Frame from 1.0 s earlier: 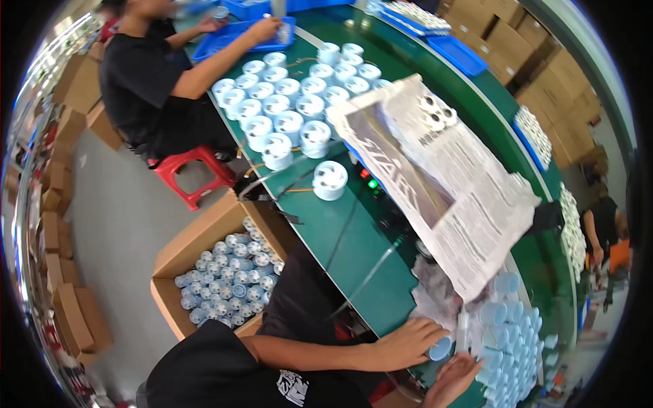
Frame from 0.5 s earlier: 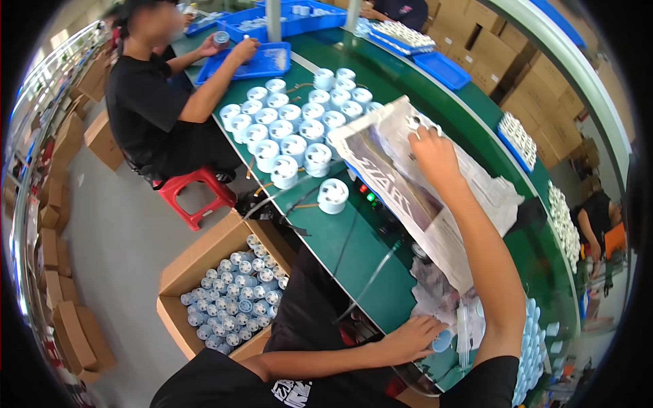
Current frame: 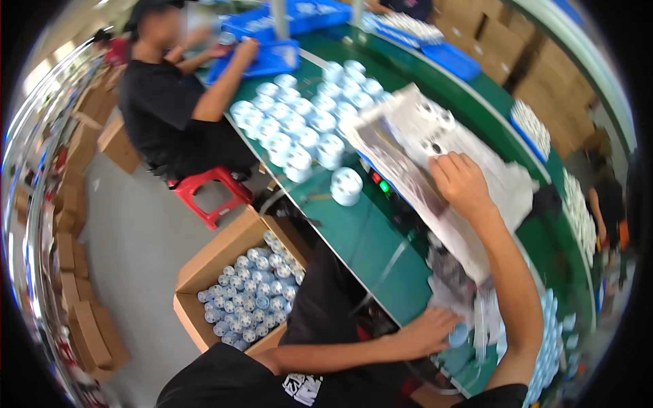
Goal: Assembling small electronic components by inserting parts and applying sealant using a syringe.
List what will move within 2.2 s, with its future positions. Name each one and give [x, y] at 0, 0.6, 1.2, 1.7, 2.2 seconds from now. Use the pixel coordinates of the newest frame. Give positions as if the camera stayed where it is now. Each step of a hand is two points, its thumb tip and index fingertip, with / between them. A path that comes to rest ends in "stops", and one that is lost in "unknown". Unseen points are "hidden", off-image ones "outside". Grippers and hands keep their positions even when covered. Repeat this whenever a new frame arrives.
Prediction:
white plastic fan impeller: [434, 148] [478, 298] [445, 328] stops
light blue cylindrical motor housing: [458, 334] [446, 329] [445, 330] [443, 329] [451, 329]
left hand: [445, 346]/[460, 316] [434, 341]/[454, 314] [434, 339]/[457, 312] [432, 338]/[457, 309] [440, 340]/[454, 321]
right hand: [438, 174]/[437, 171] [482, 316]/[483, 315] [472, 331]/[473, 330] [457, 332]/[460, 326] [489, 340]/[471, 356]

